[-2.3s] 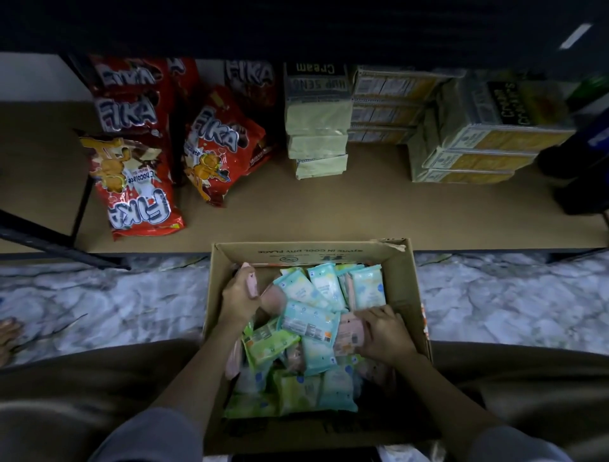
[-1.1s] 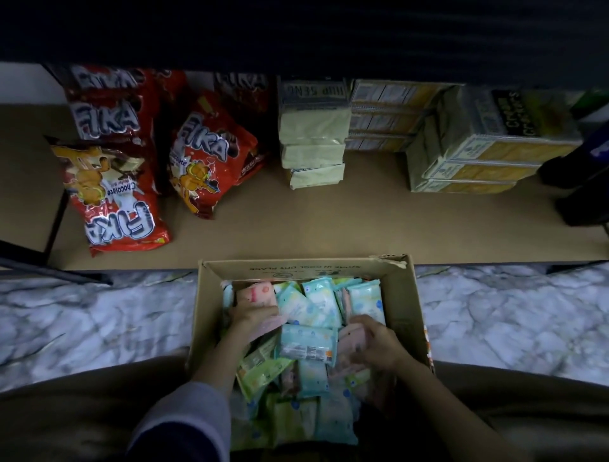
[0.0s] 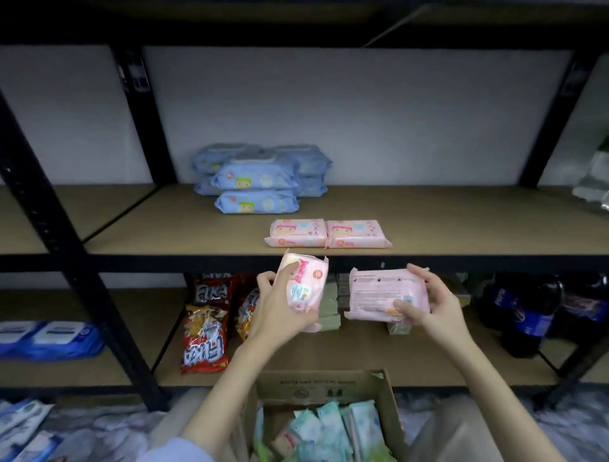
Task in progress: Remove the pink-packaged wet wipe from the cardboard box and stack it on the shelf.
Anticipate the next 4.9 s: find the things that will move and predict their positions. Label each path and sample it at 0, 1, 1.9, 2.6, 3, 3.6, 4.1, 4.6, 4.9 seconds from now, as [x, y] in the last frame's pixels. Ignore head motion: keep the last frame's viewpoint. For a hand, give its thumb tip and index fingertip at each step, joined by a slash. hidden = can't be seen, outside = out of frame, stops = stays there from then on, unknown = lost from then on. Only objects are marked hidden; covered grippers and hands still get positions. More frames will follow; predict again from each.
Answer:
pink wet wipe pack: [304, 283] [300, 212] [302, 217] [304, 216] [306, 217] [302, 219] stops
pink wet wipe pack: [386, 294] [363, 224] [362, 209] [362, 228] [364, 226] [360, 223] [357, 221] stops
left hand: [313, 311]/[296, 263] [319, 216]/[300, 206] [297, 217]/[295, 211] [298, 217]/[298, 207] [308, 219]/[306, 208] [316, 224]/[324, 212] [315, 224]/[312, 207] [313, 225]/[314, 204] [322, 227]/[321, 206]
right hand: [393, 304]/[405, 269] [375, 221]/[377, 211] [369, 207]/[359, 193] [362, 204]/[371, 212] [358, 204]/[360, 209] [366, 213]/[379, 209] [351, 225]/[351, 211] [349, 231]/[345, 211] [358, 231]/[351, 212]

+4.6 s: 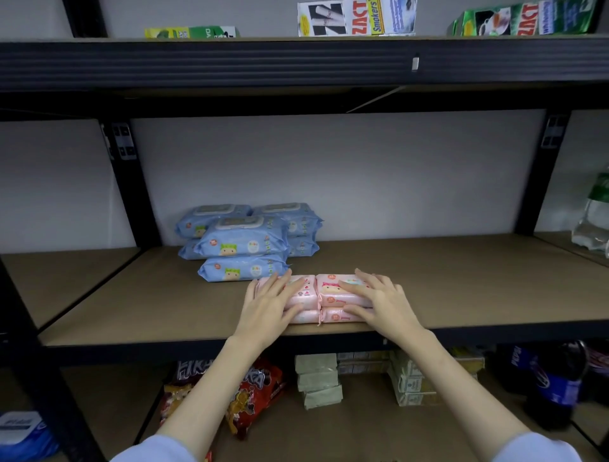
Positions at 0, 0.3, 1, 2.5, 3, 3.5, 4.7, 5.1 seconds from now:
pink wet wipe pack: [346, 290] [348, 290] [354, 289] [354, 291] [352, 290] [353, 290] [360, 301] [360, 301]
left hand: [302, 305]/[304, 275] [313, 303]/[312, 276] [291, 315]/[274, 272] [285, 310]/[280, 282] [284, 314]/[276, 282] [283, 318]/[269, 283] outside outside
right hand: [344, 305]/[338, 280] [354, 304]/[345, 282] [361, 312]/[376, 268] [360, 311]/[360, 280] [360, 309]/[357, 283] [362, 316]/[372, 278] outside outside

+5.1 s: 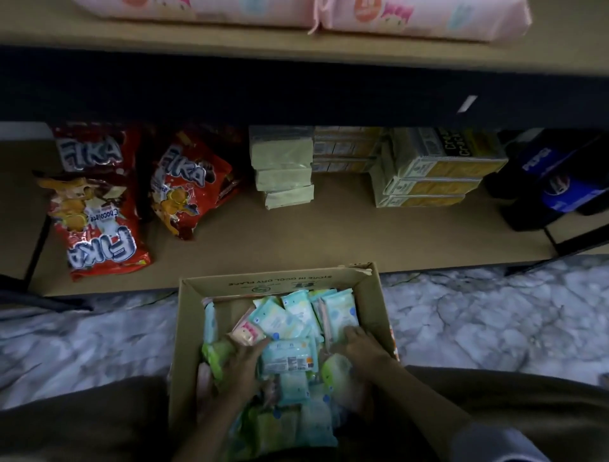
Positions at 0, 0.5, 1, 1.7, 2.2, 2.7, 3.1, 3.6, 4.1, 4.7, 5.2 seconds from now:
pink wet wipe pack: [204, 383] [204, 383] hidden hidden [213, 388] [246, 342] [258, 292] hidden hidden outside outside
pink wet wipe pack: hidden [344, 382] [338, 385] [344, 382] [346, 374] [329, 333] [463, 320] hidden hidden hidden hidden
teal wet wipe pack: [288, 356] [280, 343] [253, 310] [253, 310] [253, 310] [253, 310] [253, 310] hidden hidden hidden hidden
green wet wipe pack: [338, 373] [326, 338] [274, 336] [274, 336] [274, 336] [274, 336] [274, 336] hidden hidden hidden hidden
left hand: [278, 378]/[270, 338] [259, 369]/[268, 333] [222, 370]/[217, 338] [205, 379]/[219, 355] [204, 377]/[233, 365] [238, 344]/[240, 325] [248, 272]/[239, 242] unknown
right hand: [348, 359]/[331, 340] [331, 341]/[331, 325] [335, 381]/[333, 354] [338, 397]/[332, 353] [348, 386]/[339, 330] [333, 357]/[324, 304] [408, 321]/[421, 243] unknown

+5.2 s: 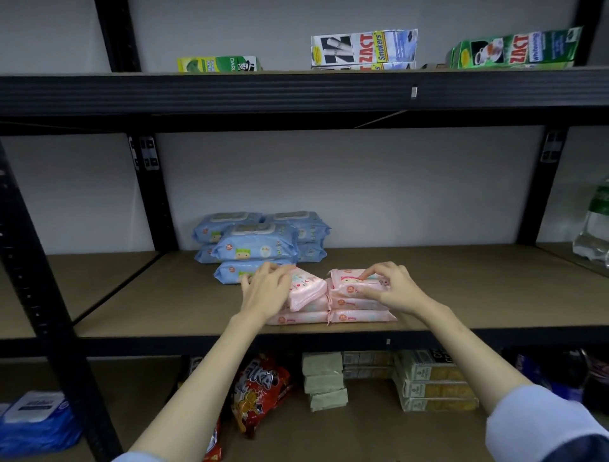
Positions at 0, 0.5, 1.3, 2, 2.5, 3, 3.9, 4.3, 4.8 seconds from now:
pink wet wipe pack: [300, 288] [300, 283] [303, 281] [301, 280] [296, 281] [287, 282] [302, 282] [302, 284] [295, 289]
left hand: [287, 270]/[295, 265] [309, 283]/[302, 268] [314, 288]/[310, 270] [311, 287]/[310, 269] [313, 300]/[315, 270] [364, 292]/[362, 265] [313, 291]/[311, 262] [313, 301]/[307, 278] [314, 394]/[313, 367]
right hand: [355, 291]/[359, 280] [355, 289]/[355, 273] [336, 284]/[331, 271] [356, 291]/[361, 265] [367, 299]/[365, 270] [381, 303]/[388, 272] [349, 295]/[345, 263] [345, 299]/[345, 282] [361, 403]/[354, 376]

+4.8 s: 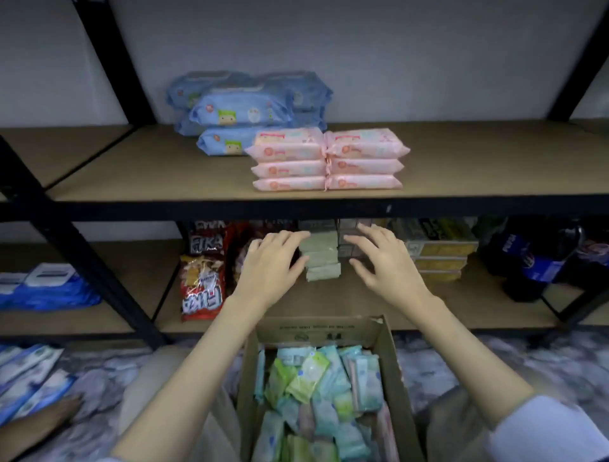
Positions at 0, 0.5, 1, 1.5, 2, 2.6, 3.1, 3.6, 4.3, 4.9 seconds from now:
pink wet wipe pack: [305, 419] [305, 419] [305, 419] [308, 413] [302, 410] [295, 345] [295, 229] [290, 91] [297, 121] [292, 123]
pink wet wipe pack: [385, 431] [385, 431] [376, 409] [367, 417] [357, 411] [345, 339] [368, 232] [375, 90] [365, 115] [373, 114]
left hand: [308, 252]/[308, 229] [288, 409]/[287, 402] [310, 424]/[306, 414] [319, 429]/[313, 409] [305, 427]/[302, 402] [298, 367]/[292, 338] [292, 253]/[279, 212] [297, 111]/[279, 69] [291, 120]/[286, 111] [293, 120]/[279, 105]
right hand: [354, 262]/[349, 239] [360, 399]/[360, 391] [373, 426]/[383, 411] [363, 440]/[372, 421] [349, 435]/[367, 410] [339, 358]/[350, 332] [354, 254]/[369, 216] [358, 113]/[380, 87] [360, 125]/[366, 116] [393, 124]/[373, 122]

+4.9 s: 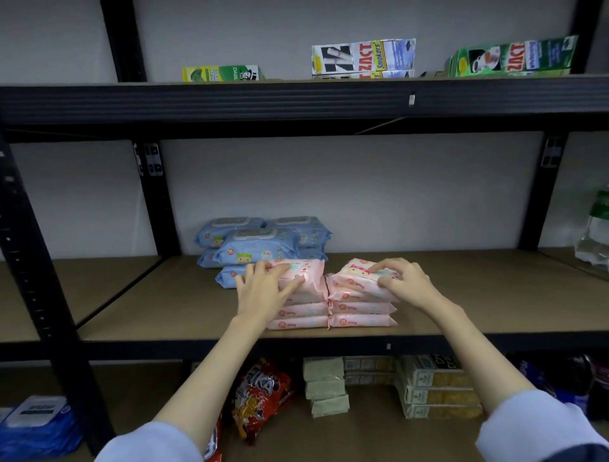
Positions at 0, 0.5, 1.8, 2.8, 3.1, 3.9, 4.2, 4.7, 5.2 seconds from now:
pink wet wipe pack: [299, 310] [299, 310] [299, 310] [299, 310] [296, 308] [304, 304] [333, 288] [348, 263] [352, 264]
pink wet wipe pack: [362, 308] [362, 308] [362, 308] [362, 308] [362, 307] [368, 303] [392, 287] [397, 264] [393, 265]
pink wet wipe pack: [297, 322] [297, 322] [297, 322] [297, 322] [297, 321] [307, 316] [335, 299] [350, 272] [351, 274]
pink wet wipe pack: [363, 320] [363, 320] [363, 320] [363, 320] [361, 320] [366, 316] [390, 299] [395, 274] [392, 275]
pink wet wipe pack: [302, 297] [302, 297] [302, 297] [302, 297] [295, 295] [302, 290] [332, 274] [350, 250] [355, 251]
pink wet wipe pack: [361, 295] [361, 295] [361, 295] [361, 295] [363, 295] [367, 291] [391, 275] [398, 253] [395, 254]
pink wet wipe pack: [299, 276] [307, 273] [304, 274] [295, 274] [295, 274] [304, 270] [333, 257] [351, 238] [352, 238]
pink wet wipe pack: [364, 277] [355, 276] [353, 275] [362, 276] [362, 275] [367, 272] [390, 259] [396, 240] [394, 241]
left hand: [300, 275]/[288, 260] [312, 279]/[307, 260] [309, 286]/[312, 254] [292, 294]/[276, 256] [291, 316]/[274, 267] [296, 313]/[281, 269] [326, 297]/[314, 256] [343, 268]/[334, 237] [342, 280]/[354, 238]
right hand: [381, 281]/[364, 276] [376, 277]/[348, 270] [346, 287]/[350, 247] [364, 297]/[387, 247] [362, 314]/[388, 260] [365, 312]/[384, 268] [389, 296]/[407, 255] [396, 271]/[412, 235] [404, 294]/[396, 238]

